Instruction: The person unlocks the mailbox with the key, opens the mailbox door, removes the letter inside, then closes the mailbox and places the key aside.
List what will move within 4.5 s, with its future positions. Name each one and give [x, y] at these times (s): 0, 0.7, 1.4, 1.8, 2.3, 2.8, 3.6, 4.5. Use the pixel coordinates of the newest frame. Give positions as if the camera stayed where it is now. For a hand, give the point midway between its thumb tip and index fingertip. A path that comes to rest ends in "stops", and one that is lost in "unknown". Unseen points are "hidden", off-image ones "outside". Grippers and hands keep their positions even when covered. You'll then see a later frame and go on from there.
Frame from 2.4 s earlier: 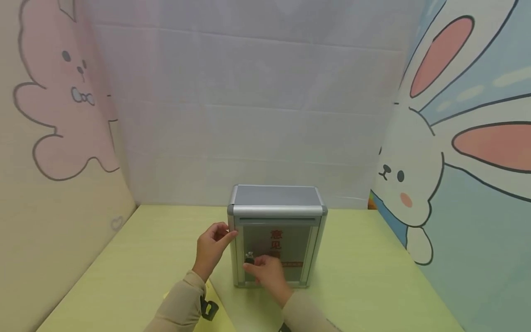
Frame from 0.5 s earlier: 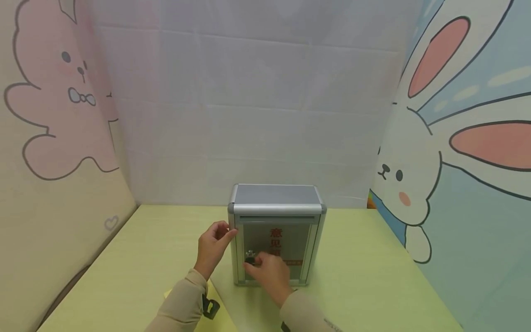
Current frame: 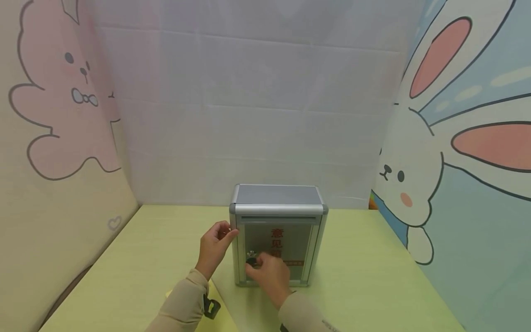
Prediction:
black-headed keys: [251, 260] [251, 261] [252, 261] [252, 263] [252, 265] [253, 267] [256, 275] [257, 285]
right hand: [249, 268] [249, 269] [251, 269] [251, 272] [251, 275] [253, 276] [254, 280] [256, 289]

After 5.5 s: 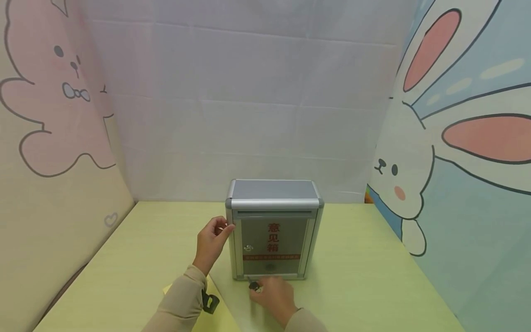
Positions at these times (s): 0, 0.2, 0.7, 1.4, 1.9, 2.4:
black-headed keys: [255, 286] [255, 287] [256, 289] [256, 297] [257, 303] [258, 305]
right hand: [253, 292] [254, 294] [257, 299] [260, 306] [262, 310] [264, 311]

